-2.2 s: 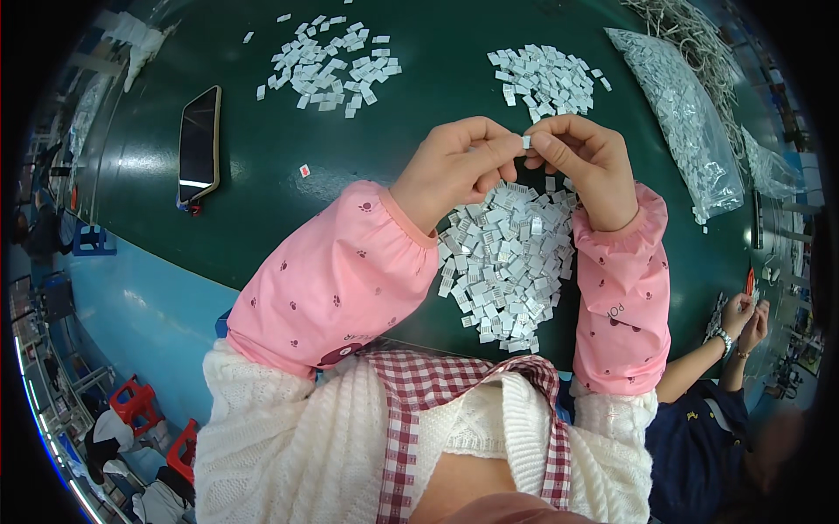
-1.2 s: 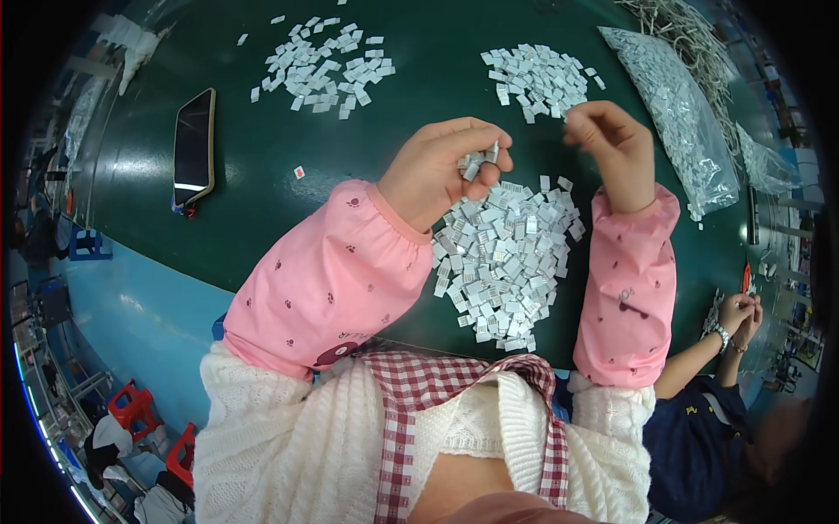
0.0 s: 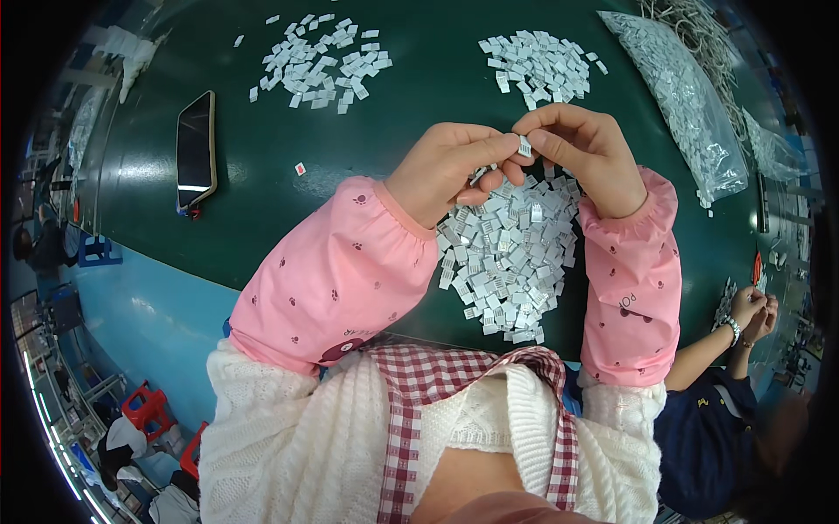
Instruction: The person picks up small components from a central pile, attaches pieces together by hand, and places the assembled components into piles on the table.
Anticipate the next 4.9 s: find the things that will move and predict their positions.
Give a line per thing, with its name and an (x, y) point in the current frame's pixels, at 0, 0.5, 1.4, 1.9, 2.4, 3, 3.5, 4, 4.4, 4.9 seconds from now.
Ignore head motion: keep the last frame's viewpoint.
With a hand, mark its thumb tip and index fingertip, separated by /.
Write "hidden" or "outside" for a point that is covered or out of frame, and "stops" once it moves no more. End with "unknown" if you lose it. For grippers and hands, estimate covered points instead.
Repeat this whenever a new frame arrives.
handful of small white components: (480, 173) (482, 162) (471, 153) (464, 145) (471, 150) (463, 148) (474, 135) (478, 139) (482, 142) (486, 147)
small white component: (524, 147) (504, 163) hidden hidden hidden hidden hidden hidden hidden hidden
small white component: hidden hidden (527, 102) (498, 114) (510, 129) hidden hidden hidden hidden hidden
small white component: hidden hidden hidden hidden hidden (533, 108) (524, 115) (483, 109) (484, 118) (532, 164)
left hand: (511, 143)/(525, 163) (494, 119)/(519, 137) (485, 112)/(506, 124) (481, 107)/(496, 127) (494, 120)/(499, 141) (484, 111)/(499, 127) (504, 119)/(514, 128) (463, 96)/(486, 101) (467, 109)/(487, 119) (517, 147)/(531, 156)
right hand: (538, 139)/(524, 133) (550, 128)/(537, 116) (540, 103)/(538, 94) (537, 108)/(528, 94) (536, 117)/(529, 102) (546, 109)/(539, 89) (535, 116)/(528, 102) (507, 123)/(505, 112) (565, 95)/(572, 72) (571, 96)/(567, 86)

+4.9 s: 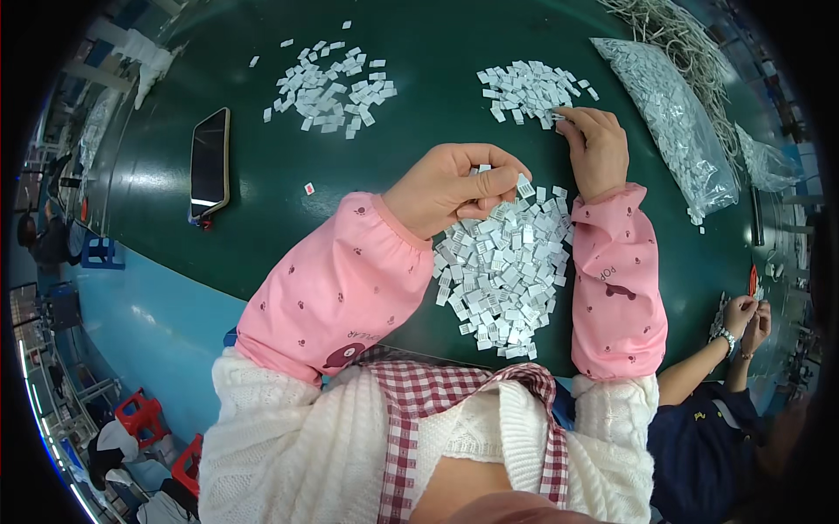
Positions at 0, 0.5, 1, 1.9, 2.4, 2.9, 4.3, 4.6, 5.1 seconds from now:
handful of small white components: (482, 172) (492, 191) hidden hidden hidden hidden hidden hidden hidden
small white component: hidden hidden (565, 112) (516, 141) (513, 143) (519, 139) hidden hidden hidden
small white component: hidden hidden hidden (499, 142) (499, 147) (491, 145) (466, 158) hidden hidden
left hand: (511, 172)/(524, 180) (527, 200)/(531, 203) (543, 243)/(549, 233) (480, 132)/(492, 133) (482, 138)/(495, 139) (476, 134)/(488, 140) (472, 135)/(493, 141) (498, 162)/(519, 156) (525, 196)/(535, 171)
right hand: (565, 123)/(561, 113) (573, 123)/(571, 113) (573, 119)/(570, 110) (530, 137)/(522, 126) (525, 141)/(519, 128) (533, 138)/(521, 124) (593, 126)/(595, 120) (602, 146)/(598, 134) (587, 163)/(586, 148)

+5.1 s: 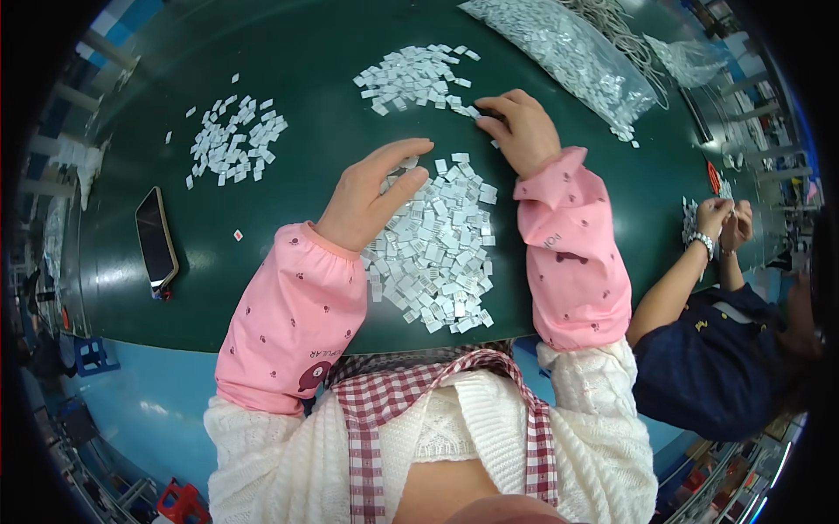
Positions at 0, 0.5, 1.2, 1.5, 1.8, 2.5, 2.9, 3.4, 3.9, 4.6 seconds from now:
small white component: hidden hidden (431, 153) (407, 155) (412, 155) (418, 143) (420, 146) (433, 163) hidden hidden
left hand: (420, 173)/(427, 146) (430, 176)/(436, 152) (408, 148)/(415, 138) (394, 146)/(402, 137) (401, 146)/(405, 135) (404, 146)/(413, 131) (411, 156)/(414, 138) (426, 174)/(425, 156) (296, 127)/(293, 117) (385, 154)/(385, 141)
right hand: (487, 121)/(482, 108) (481, 116)/(481, 107) (437, 157)/(433, 146) (423, 166)/(416, 148) (425, 167)/(419, 145) (436, 148)/(429, 132) (439, 148)/(432, 134) (443, 150)/(428, 145) (514, 105)/(511, 97) (473, 108)/(472, 102)

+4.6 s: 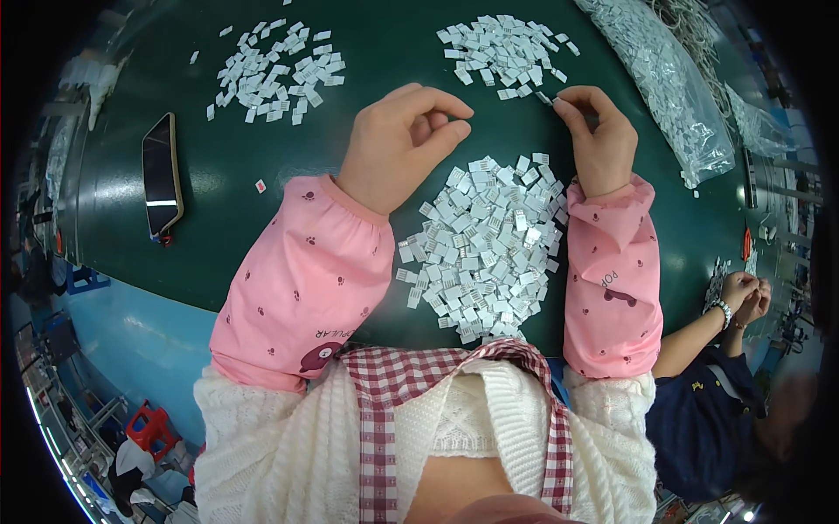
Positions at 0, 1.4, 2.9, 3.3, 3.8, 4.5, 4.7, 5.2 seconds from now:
small white component: (544, 98) (479, 120) (499, 146) (496, 142) (494, 144) (476, 144) (468, 134) hidden
left hand: (458, 132)/(461, 116) (454, 111)/(463, 127) (487, 146)/(495, 162) (484, 138)/(498, 155) (484, 139)/(496, 160) (468, 137)/(472, 146) (461, 125)/(470, 135) (456, 118)/(475, 116)
right hand: (561, 106)/(561, 99) (514, 136)/(510, 115) (505, 163)/(503, 131) (504, 158)/(505, 110) (505, 158)/(503, 109) (582, 107)/(584, 93) (569, 95)/(572, 83) (555, 82)/(561, 80)

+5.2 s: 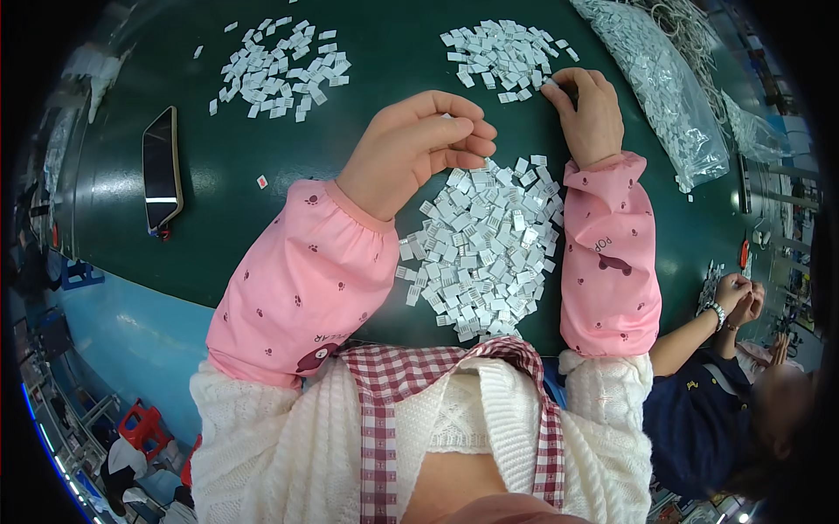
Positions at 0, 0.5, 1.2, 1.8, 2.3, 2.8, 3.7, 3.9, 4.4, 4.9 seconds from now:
small white component: (548, 83) (550, 87) (479, 125) (479, 123) (481, 120) (480, 121) (500, 107) (495, 110) (488, 117) (484, 122)
left hand: (459, 119)/(478, 118) (466, 124)/(479, 123) (461, 118)/(467, 136) (463, 117)/(467, 137) (462, 115)/(473, 134) (457, 113)/(472, 133) (444, 112)/(476, 111) (445, 108)/(478, 112) (451, 116)/(466, 119) (460, 119)/(470, 122)
right hand: (554, 87)/(560, 85) (551, 83)/(553, 88) (483, 142)/(475, 116) (484, 138)/(476, 117) (489, 132)/(476, 117) (485, 133)/(478, 119) (504, 120)/(498, 106) (497, 126)/(492, 108) (491, 136)/(488, 112) unknown

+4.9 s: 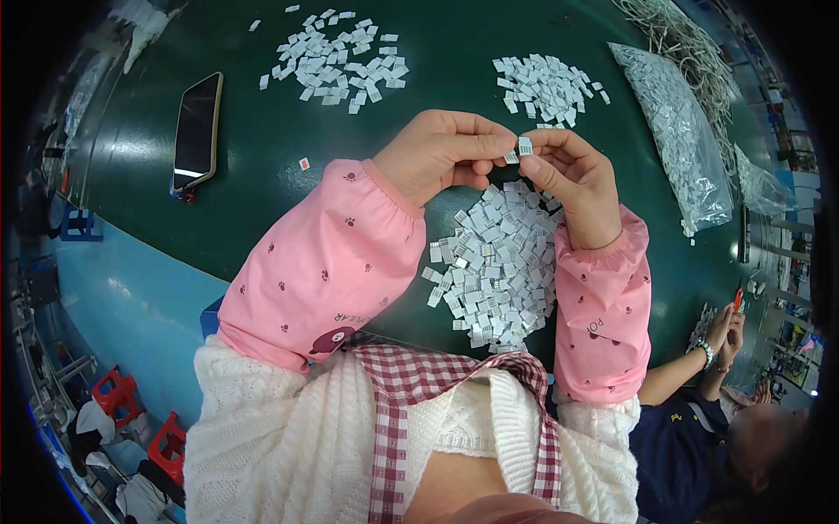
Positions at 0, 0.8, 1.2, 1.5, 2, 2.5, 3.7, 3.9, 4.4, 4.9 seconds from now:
small white component: (606, 97) (606, 97) (606, 97) (606, 97) (605, 100) (606, 117) (567, 136) (549, 136) (552, 134) (541, 133)
left hand: (506, 141)/(513, 145) (502, 133)/(515, 144) (480, 109)/(495, 116) (474, 120)/(494, 111) (473, 121)/(490, 105) (517, 197)/(528, 191) (519, 148)/(523, 128) (512, 148)/(518, 130) (516, 155)/(524, 139) (507, 131)/(520, 120)

